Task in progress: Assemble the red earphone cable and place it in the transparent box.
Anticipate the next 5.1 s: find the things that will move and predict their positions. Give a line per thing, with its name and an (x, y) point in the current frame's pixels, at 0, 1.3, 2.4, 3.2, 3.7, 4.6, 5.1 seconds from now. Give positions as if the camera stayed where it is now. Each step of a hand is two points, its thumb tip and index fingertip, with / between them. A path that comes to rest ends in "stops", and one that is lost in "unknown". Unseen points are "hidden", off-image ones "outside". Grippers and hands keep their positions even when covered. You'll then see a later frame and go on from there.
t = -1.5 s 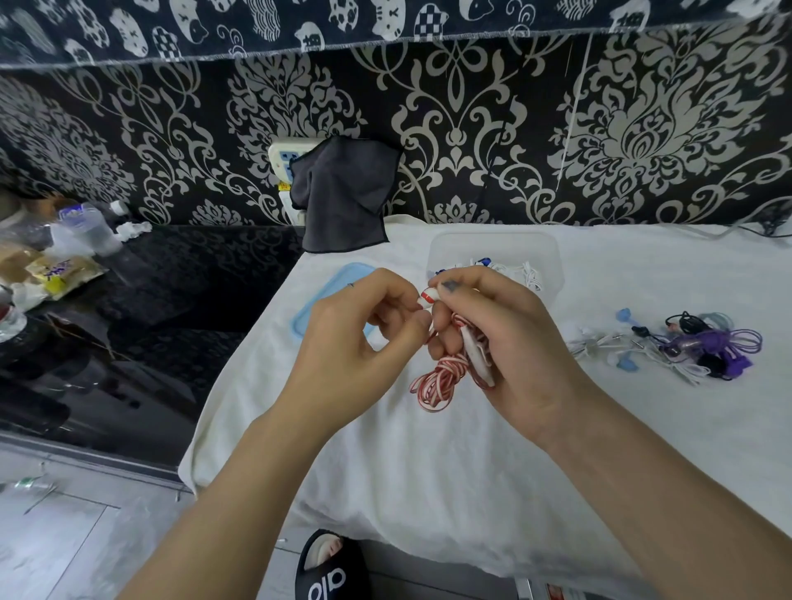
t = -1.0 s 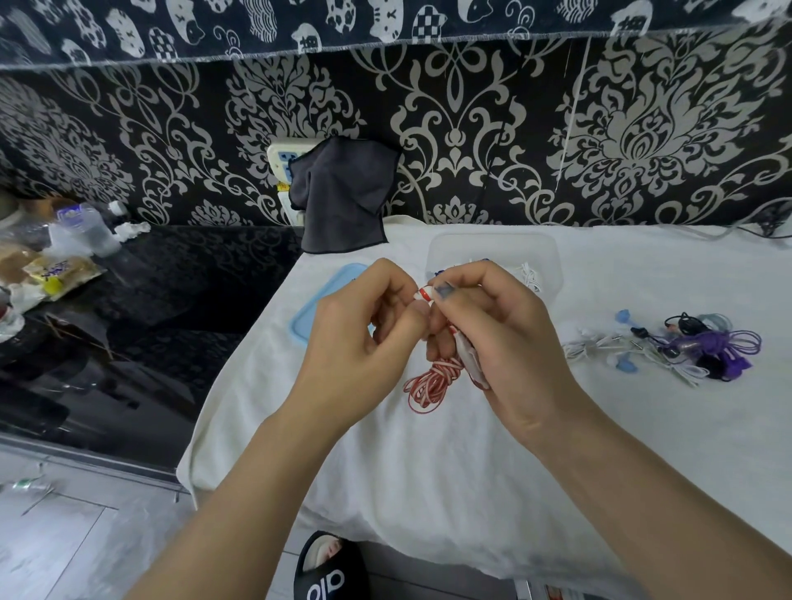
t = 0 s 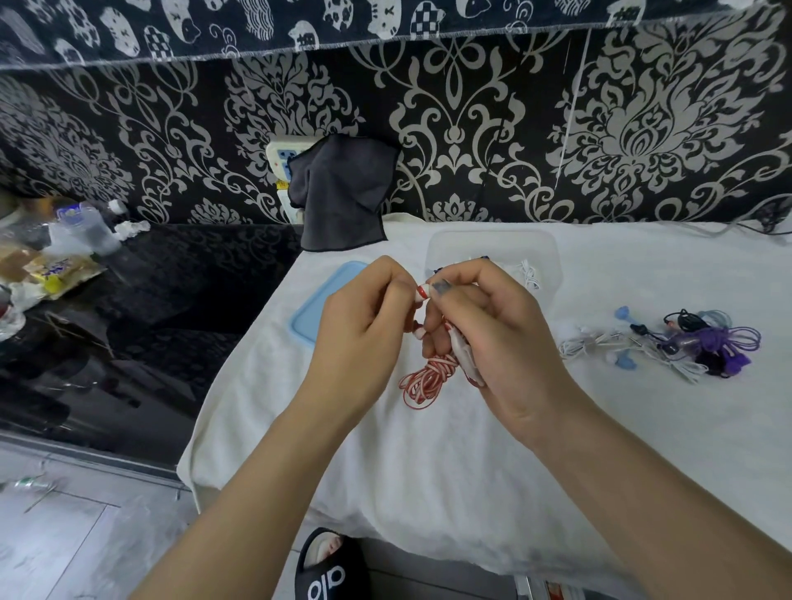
red and white earphone cable: (438, 366) (425, 371) (566, 376) (526, 407) (482, 412) (470, 407) (462, 403)
left hand: (401, 280)/(409, 314) (358, 330)/(361, 345) (487, 379)/(498, 357) (360, 377)/(371, 369) (360, 380)/(364, 379) (375, 375)/(374, 367) (375, 350)/(377, 345)
right hand: (436, 288)/(426, 298) (415, 312)/(419, 327) (559, 302)/(537, 300) (502, 334)/(483, 334) (456, 340)/(438, 341) (443, 335)/(428, 335) (437, 332)/(421, 332)

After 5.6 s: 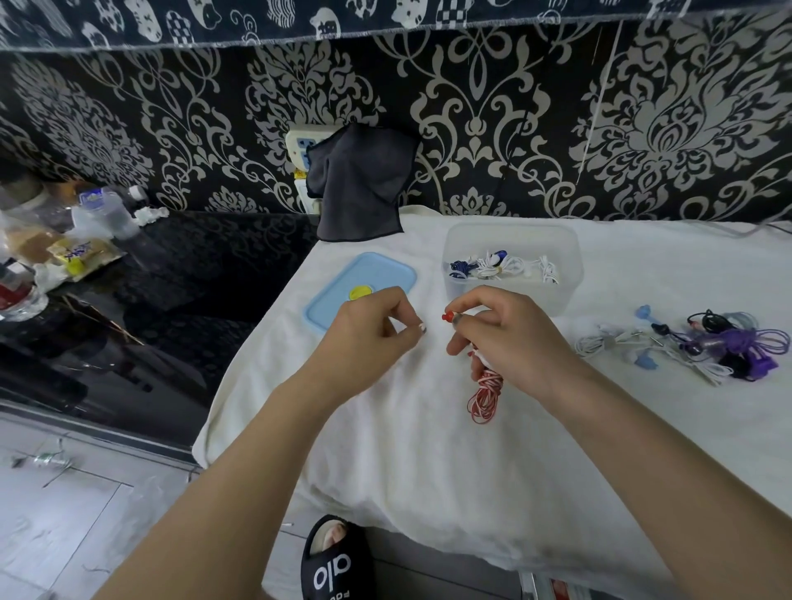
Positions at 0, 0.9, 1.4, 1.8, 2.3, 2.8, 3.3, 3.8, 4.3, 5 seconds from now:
red and white earphone cable: (485, 391) (479, 378) (479, 372) (480, 371) (483, 363) (484, 359) (485, 358) (494, 353) (512, 353) (513, 359)
small white ear tip: (422, 328) (433, 311) (434, 305) (438, 302) (439, 292) (443, 284) (445, 282) (455, 278) (473, 284) (475, 286)
left hand: (417, 327)/(411, 330) (433, 312)/(425, 315) (436, 311)/(429, 305) (435, 306)/(444, 299) (436, 302)/(441, 296) (445, 298)/(441, 289) (441, 291)/(444, 289) (447, 284)/(455, 284) (460, 289)/(461, 288) (464, 290)/(468, 289)
right hand: (460, 316)/(446, 317) (452, 304)/(448, 303) (454, 297)/(450, 299) (454, 298)/(449, 302) (454, 296)/(448, 299) (455, 291)/(450, 292) (459, 286)/(452, 289) (465, 283)/(457, 285) (482, 287)/(475, 287) (484, 292)/(479, 293)

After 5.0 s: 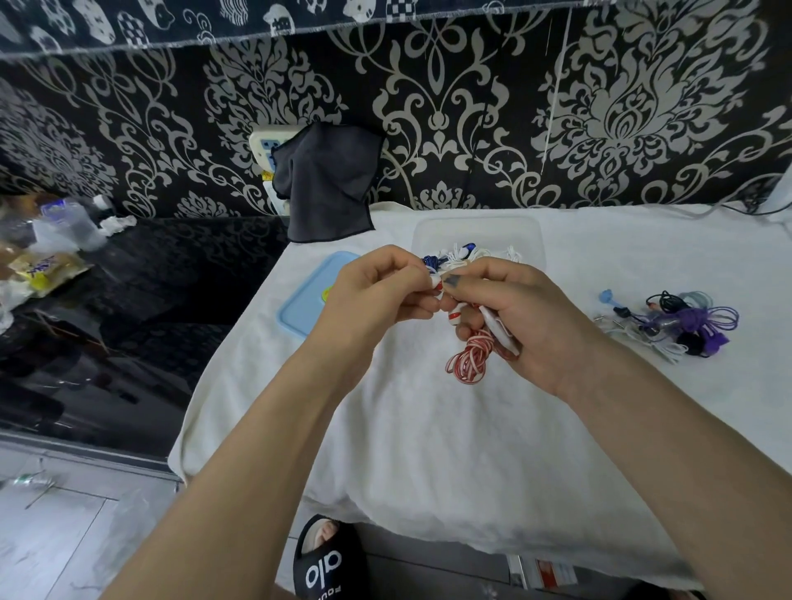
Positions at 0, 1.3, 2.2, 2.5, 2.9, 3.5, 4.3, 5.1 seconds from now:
left hand: (425, 285)/(428, 284) (429, 278)/(436, 275) (433, 276)/(433, 273) (441, 287)/(432, 279) (434, 278)/(439, 257) (425, 278)/(428, 266) (440, 275)/(440, 266) (427, 251)/(438, 274)
right hand: (444, 286)/(439, 288) (441, 274)/(443, 280) (437, 273)/(433, 282) (443, 263)/(446, 278) (447, 261)/(440, 268) (443, 265)/(437, 269) (455, 269)/(447, 274) (461, 272)/(459, 271)

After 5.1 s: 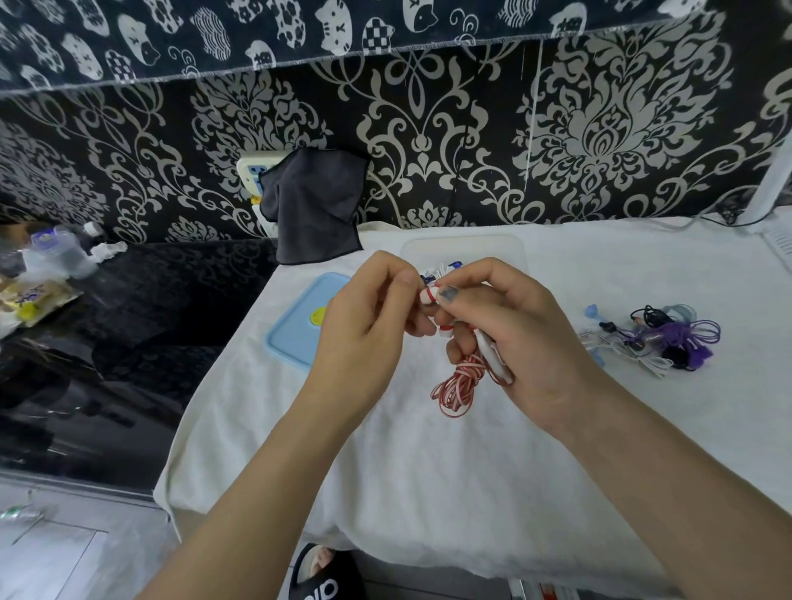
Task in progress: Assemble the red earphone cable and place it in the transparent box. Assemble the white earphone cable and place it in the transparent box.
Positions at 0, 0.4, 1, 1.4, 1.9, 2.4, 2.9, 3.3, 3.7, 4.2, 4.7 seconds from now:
red and white earphone cable: (463, 376) (466, 374) (490, 274) (478, 281) (483, 284) (487, 274) stops
white earphone cable: hidden hidden (550, 343) (550, 343) (550, 343) (537, 356) (489, 370) (467, 369) (453, 374) (454, 371) (448, 374)
left hand: (406, 276)/(418, 299) (420, 288)/(426, 301) (422, 244)/(437, 269) (429, 265)/(440, 260) (449, 290)/(447, 272) (451, 359)/(451, 342) (484, 387)/(464, 337) (429, 348)/(436, 310) (407, 334)/(418, 346) (400, 326)/(405, 336) (355, 334)/(364, 337)
right hand: (440, 296)/(438, 296) (448, 292)/(442, 293) (481, 220)/(475, 224) (446, 240)/(454, 255) (475, 239)/(473, 236) (544, 357)/(523, 345) (487, 336)/(479, 333) (448, 332)/(439, 338) (425, 337)/(412, 334) (405, 334)/(406, 334) (406, 324)/(394, 329)

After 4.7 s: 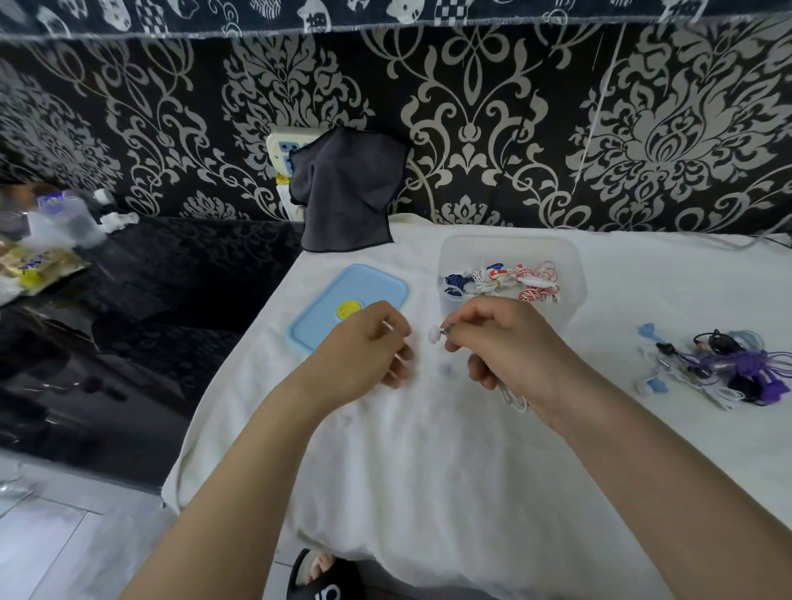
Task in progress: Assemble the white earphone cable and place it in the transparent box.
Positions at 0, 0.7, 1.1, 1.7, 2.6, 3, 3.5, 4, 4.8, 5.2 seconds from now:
white earphone cable: (509, 392) (502, 403) (498, 401) (502, 398) (551, 390) (564, 397) (564, 398) (553, 394) (547, 380) (545, 375)
small translucent white ear tip: hidden hidden hidden hidden hidden hidden (457, 358) (459, 343) (460, 323) (460, 310)
left hand: (393, 336)/(403, 339) (346, 354)/(358, 345) (366, 363)/(374, 357) (369, 360)/(374, 360) (437, 362)/(439, 357) (465, 388)/(471, 381) (452, 360)/(454, 355) (455, 349)/(456, 341) (455, 331)/(463, 322) (454, 323)/(460, 312)
right hand: (455, 330)/(442, 335) (438, 349)/(423, 349) (432, 348)/(424, 346) (435, 344)/(428, 342) (484, 330)/(475, 330) (500, 342)/(483, 339) (494, 339)/(479, 336) (481, 335)/(470, 333) (471, 321)/(472, 319) (474, 316)/(473, 309)

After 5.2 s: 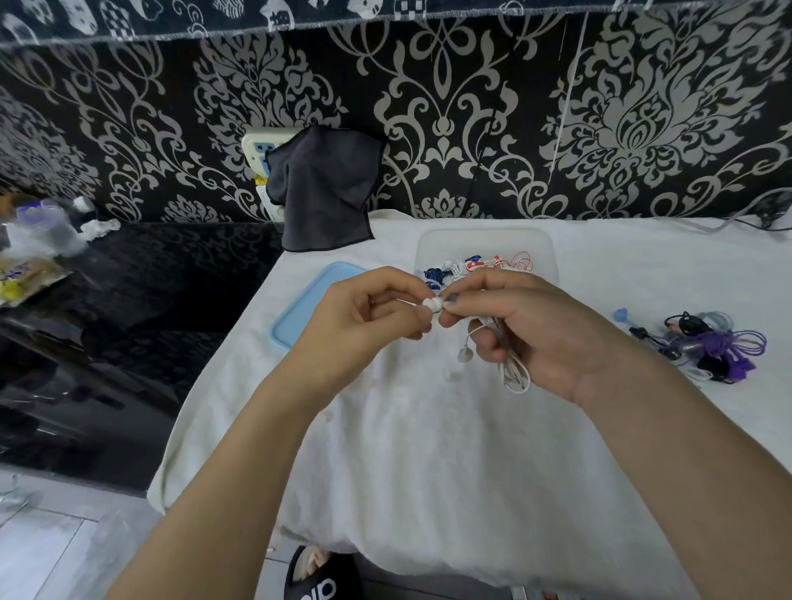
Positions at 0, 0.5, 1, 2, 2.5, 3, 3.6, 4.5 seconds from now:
white earphone cable: (509, 362) (510, 362) (508, 350) (495, 339) (508, 364) stops
small translucent white ear tip: (429, 303) (435, 300) (450, 291) hidden hidden hidden hidden hidden
small translucent white ear tip: (454, 375) (454, 375) (449, 345) (439, 292) (425, 295) (422, 298) (433, 312) (426, 300)
left hand: (424, 315)/(430, 305) (432, 309)/(437, 301) (438, 377)/(446, 360) (443, 301)/(442, 296) (425, 300)/(430, 299) (424, 307)/(425, 307) (440, 322)/(423, 313) (429, 311)/(419, 304)
right hand: (443, 309)/(441, 301) (444, 303)/(441, 297) (461, 291)/(447, 278) (462, 291)/(451, 273) (445, 298)/(452, 296) (452, 295)/(443, 292) (446, 304)/(445, 299) (446, 297)/(446, 292)

